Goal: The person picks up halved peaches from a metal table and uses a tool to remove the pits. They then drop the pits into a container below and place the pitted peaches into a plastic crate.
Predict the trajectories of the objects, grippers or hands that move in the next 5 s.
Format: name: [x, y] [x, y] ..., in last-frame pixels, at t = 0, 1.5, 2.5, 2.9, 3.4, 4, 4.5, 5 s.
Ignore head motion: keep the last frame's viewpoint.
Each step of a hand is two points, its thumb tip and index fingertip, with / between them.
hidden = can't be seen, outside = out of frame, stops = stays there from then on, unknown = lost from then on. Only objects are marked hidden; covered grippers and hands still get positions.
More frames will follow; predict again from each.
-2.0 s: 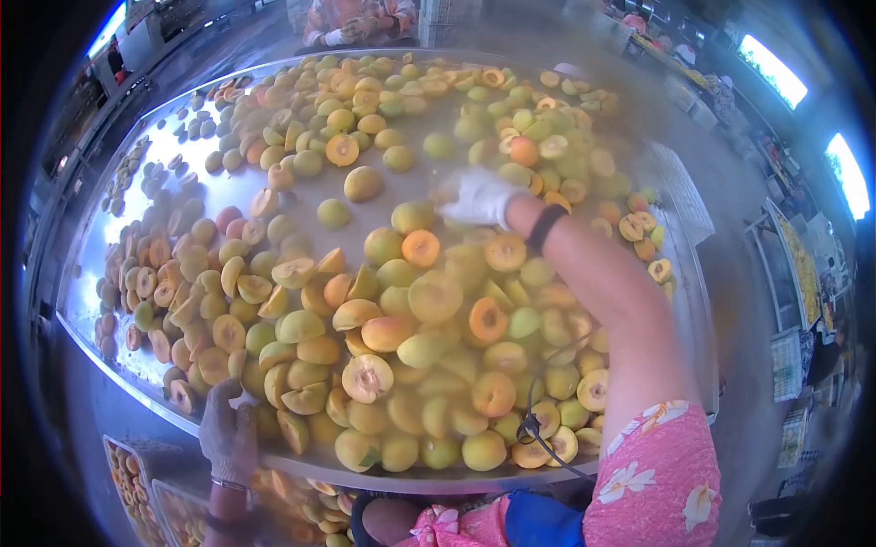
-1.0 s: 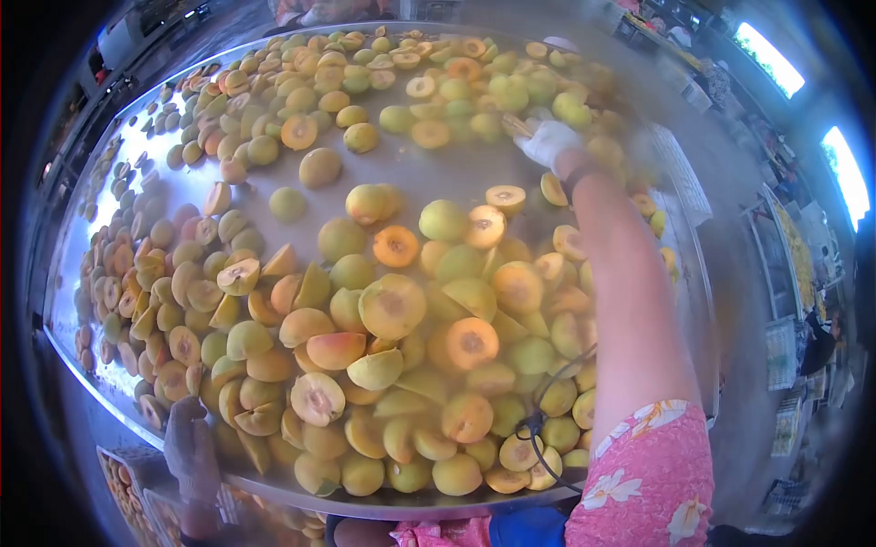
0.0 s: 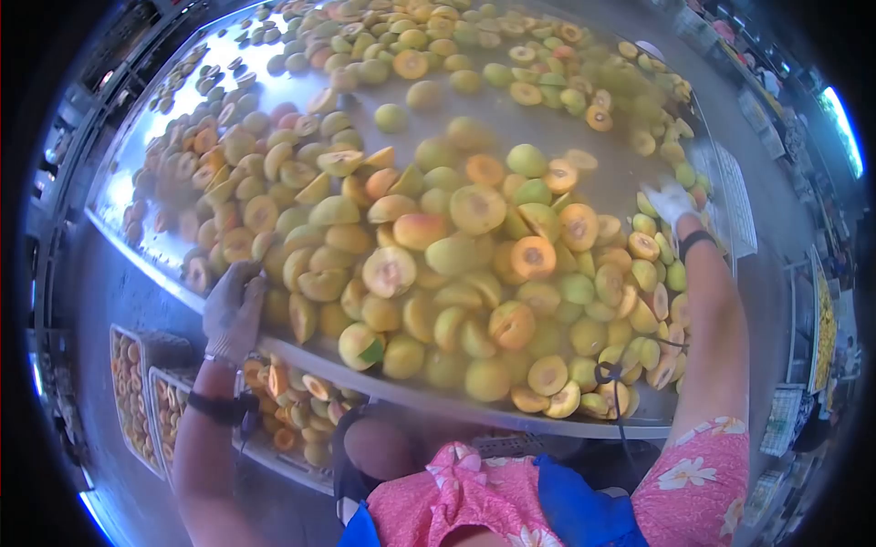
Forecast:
small pitting knife: hidden [612, 535] outside outside outside outside [497, 540] [503, 502]
yellow peach half: hidden [308, 273] [472, 537] outside outside [489, 538] [406, 502] hidden
pile of peach halves: [561, 280] [575, 311] stops
left hand: [257, 283]/[254, 267] [333, 293]/[313, 260] [442, 546]/[471, 521] outside/[485, 534] outside [499, 538]/[496, 525] [363, 493]/[405, 490] [383, 371]/[364, 327]
right hand: [642, 182]/[652, 179] outside/[589, 531] outside/[498, 546] outside/[487, 536] outside outside [516, 528]/outside [518, 494]/[486, 517]

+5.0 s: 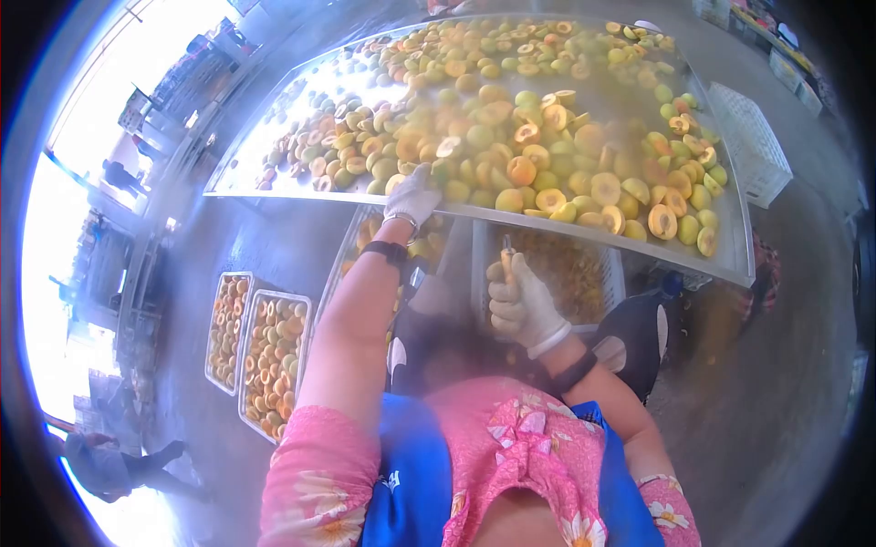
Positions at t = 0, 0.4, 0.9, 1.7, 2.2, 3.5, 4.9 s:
small pitting knife: [508, 256] [486, 265] [494, 279] [495, 294] [488, 298] [499, 286] [490, 275]
yellow peach half: [427, 175] [431, 215] [480, 262] [488, 270] [484, 275] hidden hidden
left hand: [436, 189]/[427, 170] [410, 202]/[427, 197] [464, 239]/[481, 235] [465, 242]/[489, 252] [464, 243]/[492, 257] [396, 190]/[383, 178] [445, 230]/[458, 216]
right hand: [521, 253]/[496, 274] [489, 269]/[474, 284] [492, 286]/[492, 277] [490, 298]/[491, 286] [489, 302]/[481, 313] [507, 275]/[493, 299] [483, 283]/[485, 291]

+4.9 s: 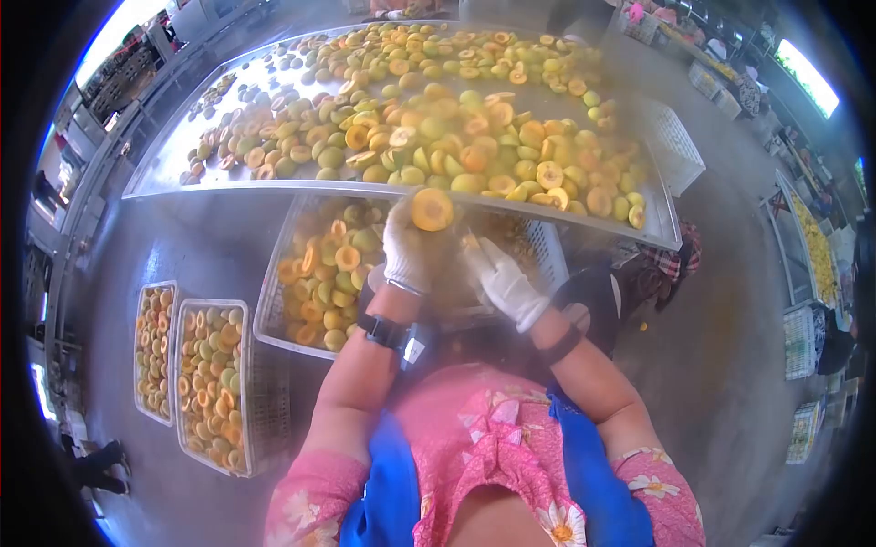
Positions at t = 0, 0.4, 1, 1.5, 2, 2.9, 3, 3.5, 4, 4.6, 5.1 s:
small pitting knife: [471, 243] [472, 240] [467, 259] [462, 245] [471, 258] hidden hidden hidden [462, 250] [465, 269] [469, 249]
yellow peach half: [431, 209] [458, 224] [456, 234] [459, 228] [465, 235] [431, 260] [426, 258] [430, 240] [455, 230] [472, 245] [468, 221]
left hand: [425, 202]/[432, 192] [440, 210]/[454, 207] [431, 206]/[462, 214] [438, 214]/[463, 217] [440, 211]/[465, 216] [420, 248]/[432, 246] [414, 244]/[426, 245] [394, 220]/[429, 223] [434, 197]/[460, 211] [467, 218]/[474, 244] [447, 186]/[471, 202]
right hand: [467, 251]/[464, 260] [472, 244]/[471, 245] [463, 264]/[454, 253] [463, 261]/[452, 257] [470, 287]/[460, 281] [440, 280]/[439, 289] [434, 281]/[435, 277] [439, 269]/[434, 280] [462, 255]/[449, 261] [464, 263]/[465, 290] [479, 244]/[479, 271]

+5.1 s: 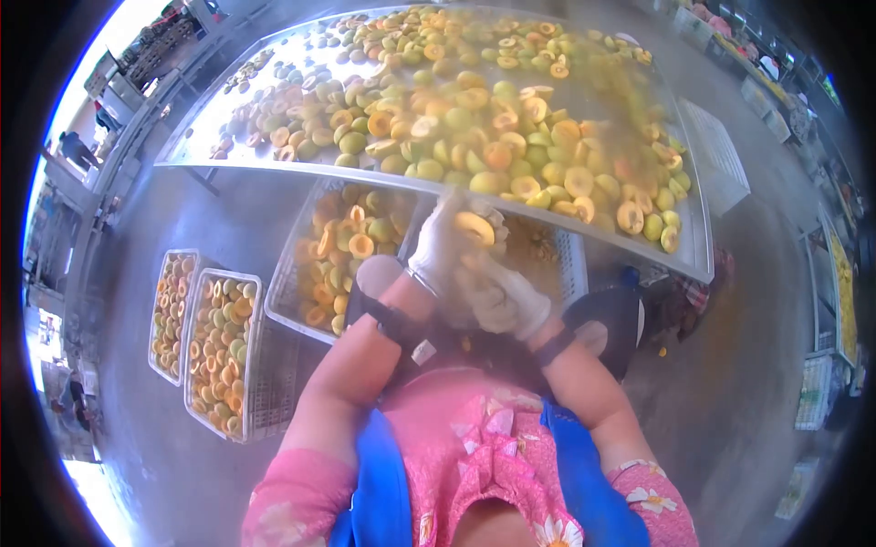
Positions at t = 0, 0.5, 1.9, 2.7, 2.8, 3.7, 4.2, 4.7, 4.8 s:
small pitting knife: [468, 260] [489, 238] [467, 236] [451, 254] [455, 256] [450, 272] [496, 262] [474, 255] [469, 257]
yellow peach half: hidden [432, 164] [428, 202] [440, 234] [443, 234] [458, 248] hidden hidden hidden
left hand: [453, 188]/[479, 208] [434, 182]/[429, 161] [402, 185]/[421, 176] [406, 207]/[443, 208] [405, 209]/[440, 208] [450, 208]/[472, 243] [341, 179]/[341, 175] [385, 144]/[362, 138] [384, 145]/[361, 137]
right hand: [481, 255]/[475, 286] [497, 239]/[479, 259] [463, 246]/[459, 250] [447, 265]/[454, 259] [449, 265]/[454, 261] [462, 269]/[450, 302] [497, 258]/[481, 274] [476, 249]/[464, 276] [472, 254]/[461, 280]

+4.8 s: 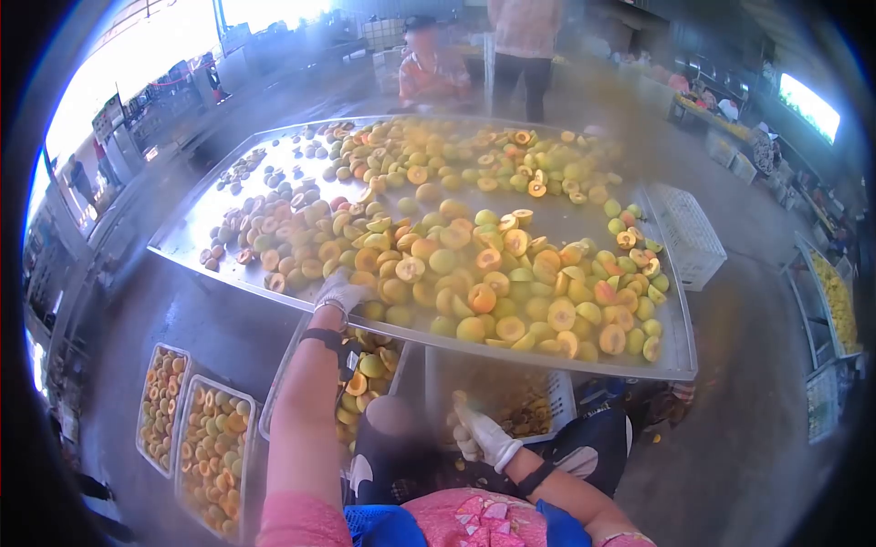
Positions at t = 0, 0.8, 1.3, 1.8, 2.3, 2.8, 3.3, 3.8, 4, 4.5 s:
small pitting knife: [460, 402] [469, 417] [447, 397] [443, 415] [440, 419] [447, 433] [447, 436] [468, 409] [493, 401] [475, 393]
yellow peach half: [361, 282] [397, 362] [426, 383] [436, 396] [436, 407] [450, 417] [452, 416] [423, 390] hidden hidden
left hand: [373, 290]/[351, 277] [375, 345]/[387, 338] [408, 364]/[424, 360] [411, 375]/[429, 373] [409, 379]/[439, 385] [437, 385]/[458, 400] [453, 393]/[463, 406] [404, 359]/[420, 366] [360, 341]/[363, 336] [415, 302]/[395, 274]
right hand: [462, 399]/[453, 422] [465, 421]/[474, 417] [440, 405]/[444, 397] [437, 422]/[445, 413] [443, 430]/[435, 431] [448, 436]/[442, 450] [449, 433]/[448, 457] [483, 406]/[469, 429] [496, 393]/[479, 404] [480, 388]/[465, 405]

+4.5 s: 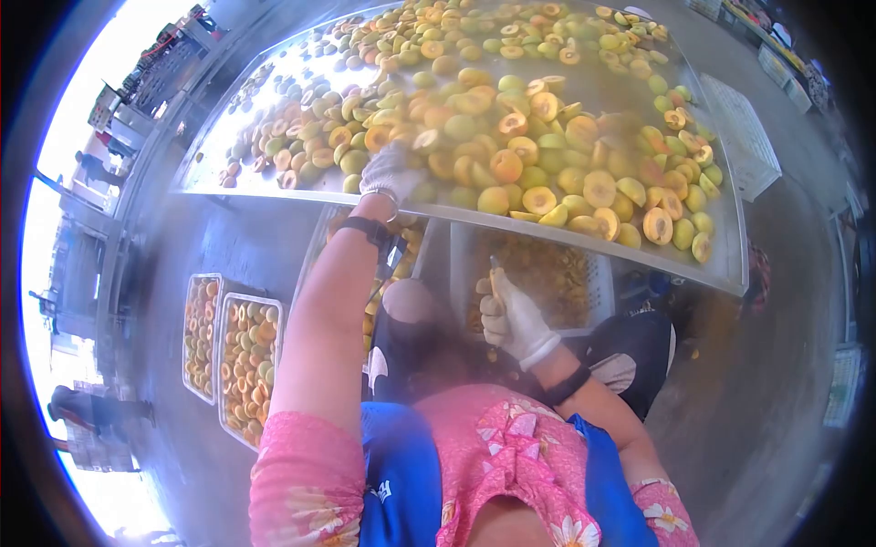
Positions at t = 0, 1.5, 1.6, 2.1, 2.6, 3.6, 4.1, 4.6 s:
small pitting knife: [495, 276] [451, 294] [452, 297] [440, 315] [452, 333] [481, 309] [491, 300] [498, 309]
yellow peach half: [404, 142] [439, 278] [437, 281] [438, 297] [456, 309] hidden hidden hidden
yellow peach half: hidden hidden hidden hidden hidden hidden [403, 165] [404, 215]
left hand: [428, 174]/[405, 147] [418, 262]/[445, 258] [410, 261]/[440, 262] [409, 255]/[452, 272] [452, 273]/[471, 305] [370, 226]/[358, 197] [394, 190]/[384, 171] [430, 221]/[426, 207]
right hand: [501, 270]/[484, 290] [443, 305]/[453, 285] [442, 310]/[449, 298] [443, 320]/[441, 340] [454, 336]/[458, 357] [503, 284]/[496, 310] [492, 292]/[482, 322] [498, 300]/[477, 322]

